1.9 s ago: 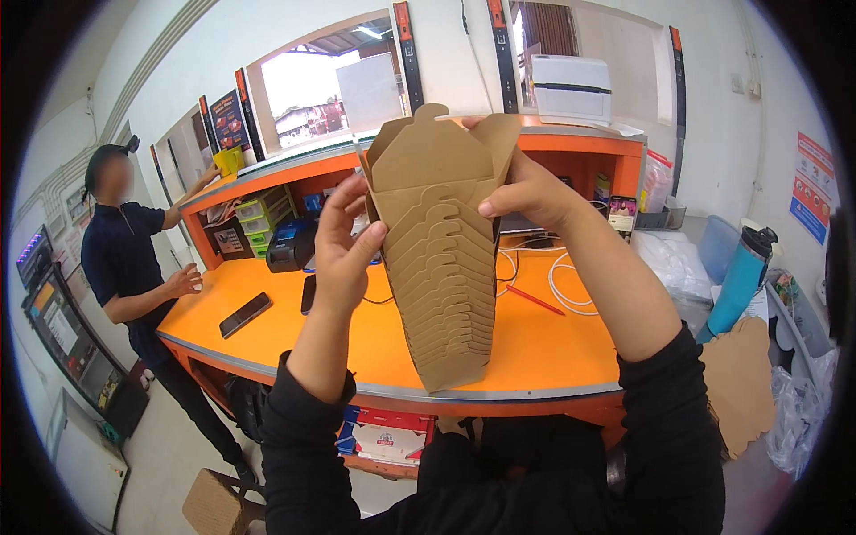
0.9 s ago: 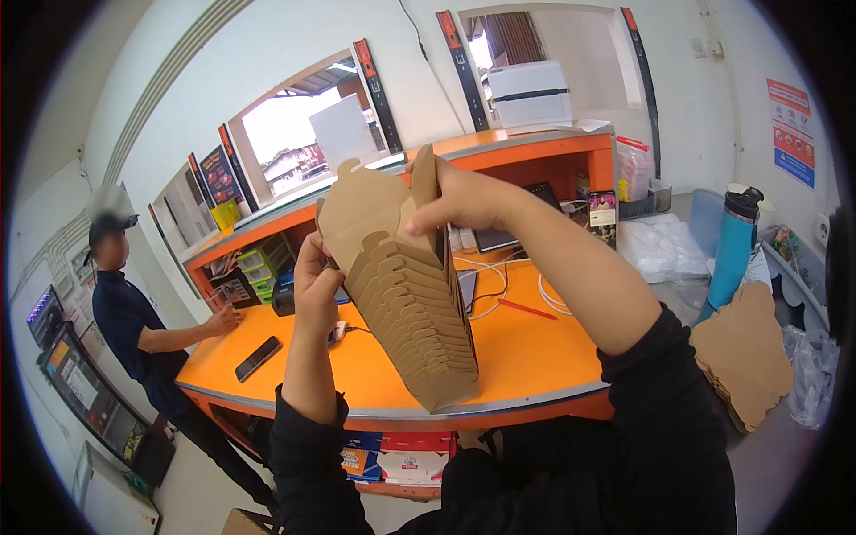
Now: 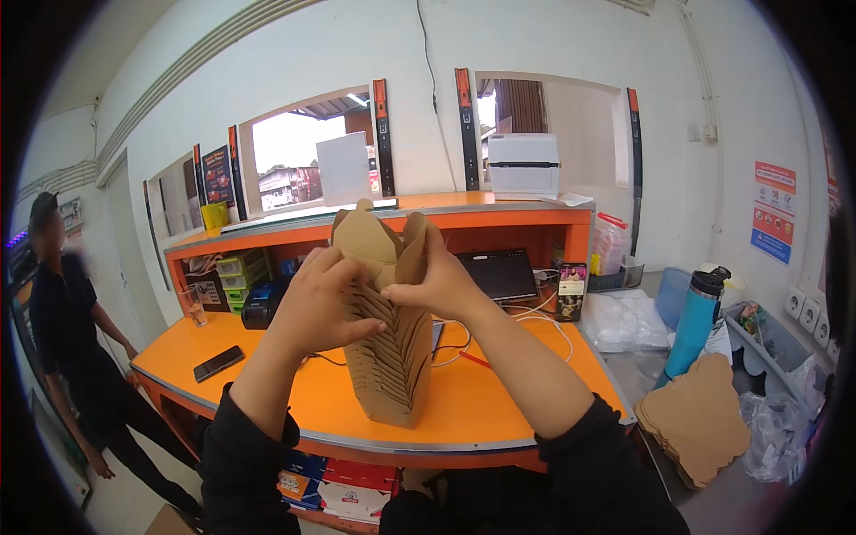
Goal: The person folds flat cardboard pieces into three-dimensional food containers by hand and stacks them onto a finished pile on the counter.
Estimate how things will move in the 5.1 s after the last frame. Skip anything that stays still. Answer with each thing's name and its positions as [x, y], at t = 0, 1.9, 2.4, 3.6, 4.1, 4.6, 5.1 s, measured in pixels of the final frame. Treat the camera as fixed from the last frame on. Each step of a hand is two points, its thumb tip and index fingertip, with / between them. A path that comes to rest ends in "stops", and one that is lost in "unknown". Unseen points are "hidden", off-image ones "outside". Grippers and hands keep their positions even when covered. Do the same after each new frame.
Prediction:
stack of nested cardboard containers: [389, 354] [419, 369] [412, 378] [376, 337] [378, 336] [369, 333] [366, 333]
brown cardboard food container: [379, 247] [353, 281] [343, 312] [372, 242] [369, 240] [361, 246] hidden
left hand: [378, 328]/[365, 280] [360, 490]/[385, 389] [349, 434]/[392, 387] [330, 244]/[325, 208] [337, 269]/[342, 230] [318, 278]/[319, 237] [350, 360]/[343, 323]
right hand: [392, 291]/[414, 213] [401, 273]/[375, 255] [386, 334]/[379, 267] [405, 286]/[388, 240] [394, 223]/[385, 224] [405, 232]/[393, 227] [398, 350]/[405, 323]

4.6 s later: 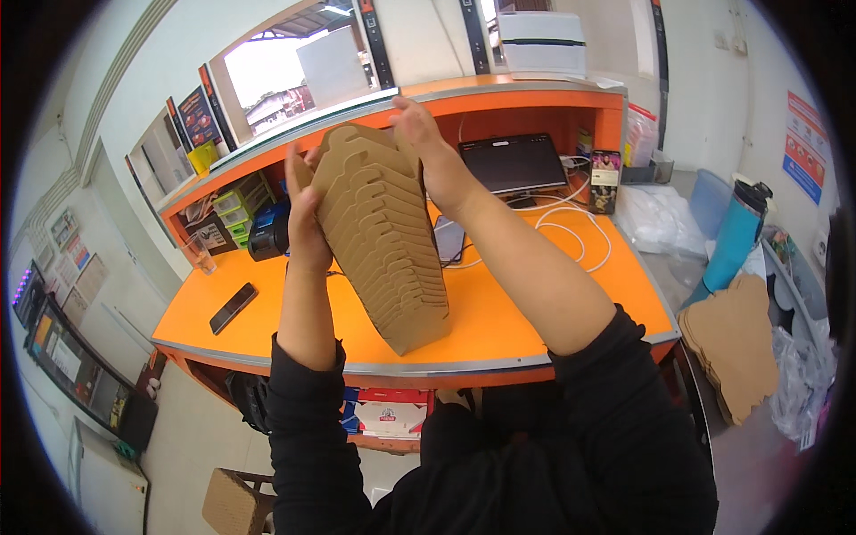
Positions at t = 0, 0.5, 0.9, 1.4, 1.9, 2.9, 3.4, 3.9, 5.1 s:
stack of nested cardboard containers: [383, 243] [380, 244] [371, 241] [358, 243] stops
brown foldable cardboard container: hidden hidden [737, 343] [739, 339] [735, 327] [747, 319] [733, 300] [726, 306] [730, 266]
left hand: [310, 190]/[308, 142] [364, 278]/[352, 235] [398, 331]/[376, 286] [377, 324]/[304, 307] [682, 397]/[699, 409] [714, 337]/[734, 317] [698, 343]/[743, 310] [675, 337]/[722, 321] [717, 251]/[734, 260]
right hand: [411, 115]/[396, 114] [419, 258]/[424, 223] [504, 383]/[484, 325] [702, 390]/[718, 377] [709, 375]/[714, 376] [768, 337]/[779, 318] [737, 327]/[782, 276] [760, 303]/[760, 264] [729, 330]/[741, 326]

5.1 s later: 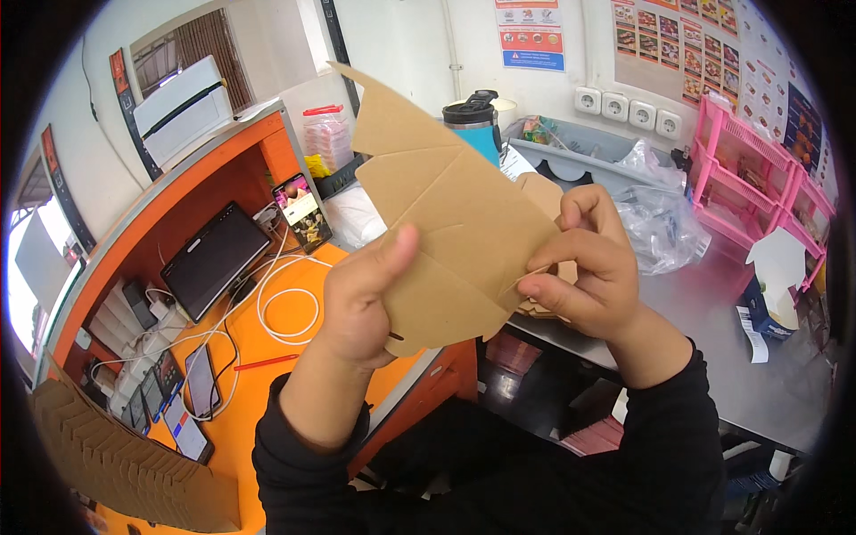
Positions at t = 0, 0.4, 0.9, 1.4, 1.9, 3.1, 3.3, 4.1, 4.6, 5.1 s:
brown foldable cardboard container: [448, 234] [444, 238] [491, 294] [495, 352] [502, 318] [479, 261] [465, 251] [514, 307] [451, 243] [439, 240]
left hand: [414, 229]/[465, 204] [386, 218]/[465, 195] [470, 319]/[499, 256] [472, 307]/[507, 296] [457, 284]/[496, 254] [385, 294]/[529, 244] [411, 311]/[501, 245] [496, 339]/[550, 295] [434, 246]/[472, 220] [421, 264]/[458, 217]
right hand: [519, 288]/[532, 270] [512, 289]/[532, 251] [499, 299]/[504, 176] [525, 293]/[476, 275] [555, 288]/[543, 254] [532, 337]/[525, 269] [525, 328]/[512, 288] [612, 296]/[568, 269] [520, 290]/[537, 275] [517, 291]/[528, 230]

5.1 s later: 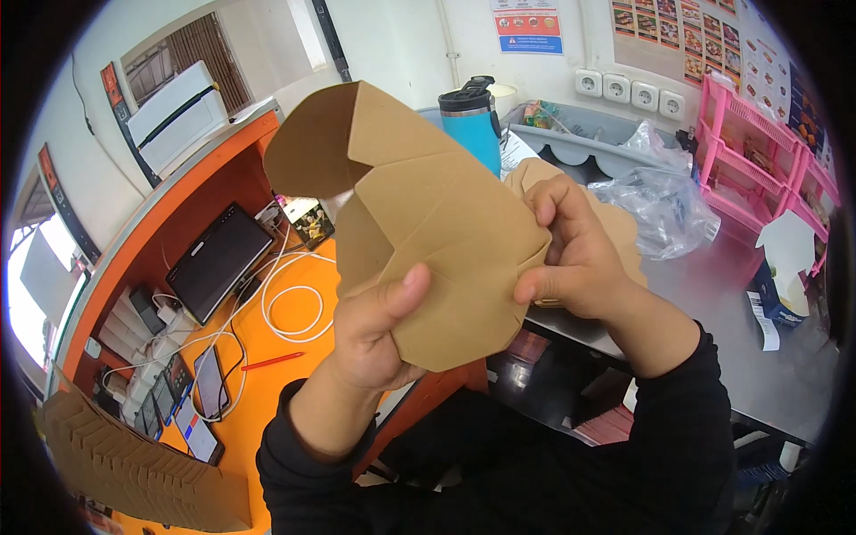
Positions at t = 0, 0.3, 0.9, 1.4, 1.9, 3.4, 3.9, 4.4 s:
stack of nested cardboard containers: [138, 471] [138, 471] [138, 471] [138, 471] [138, 471] [138, 471] [145, 469] [159, 484]
brown foldable cardboard container: [435, 234] [464, 248] [510, 298] [514, 335] [531, 358] [114, 449] hidden hidden
left hand: [413, 261]/[455, 208] [474, 308]/[493, 253] [481, 324]/[517, 283] [463, 321]/[505, 292] [445, 343]/[508, 307] unknown
right hand: [518, 284]/[529, 219] [499, 304]/[500, 168] [542, 230]/[520, 210] [577, 310]/[566, 312] [589, 318]/[588, 321] [224, 450]/[165, 519] unknown

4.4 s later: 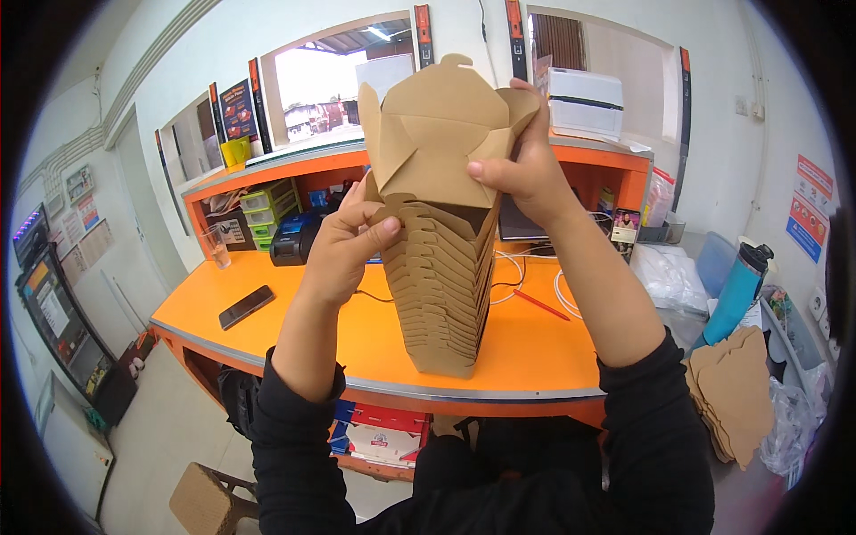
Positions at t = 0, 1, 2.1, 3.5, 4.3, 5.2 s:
stack of nested cardboard containers: [441, 288] [437, 274] [434, 277] [439, 278] [455, 259] [455, 259]
brown foldable cardboard container: [441, 144] [422, 145] [432, 169] [432, 168] hidden hidden
brown foldable cardboard container: [732, 392] [732, 392] [732, 392] [732, 392] [748, 368] [730, 364]
left hand: [394, 220]/[405, 214] [399, 178]/[363, 96] [386, 187]/[387, 148] [394, 192]/[389, 161] [621, 458]/[658, 431] [706, 466]/[731, 451]
right hand: [468, 164]/[509, 81] [472, 138]/[476, 102] [468, 161]/[456, 143] [483, 158]/[463, 148] [685, 405]/[700, 380] [716, 432]/[723, 426]

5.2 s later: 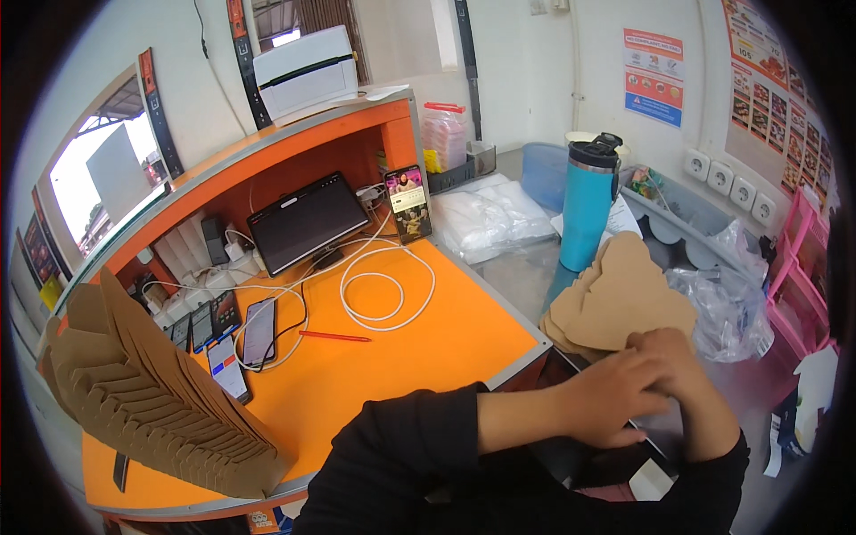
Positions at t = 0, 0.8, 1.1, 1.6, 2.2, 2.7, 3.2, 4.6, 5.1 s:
brown foldable cardboard container: [625, 301] [706, 316] [690, 315] [674, 364] [673, 366] [655, 273] [661, 292] [654, 358] [668, 388]
left hand: [643, 437]/[671, 411] [636, 333]/[646, 317] [636, 378]/[679, 326] [609, 408]/[668, 321] [574, 243]/[671, 295] [629, 279]/[654, 266] [590, 270]/[652, 268] [639, 387]/[666, 337] [627, 398]/[667, 352]
right hand: [641, 373]/[648, 362] [696, 317]/[725, 274] [677, 346]/[719, 270] [668, 356]/[705, 274] [719, 349]/[711, 343] [677, 346]/[695, 341] [666, 388]/[702, 293] [703, 346]/[708, 331] [707, 384]/[704, 385]

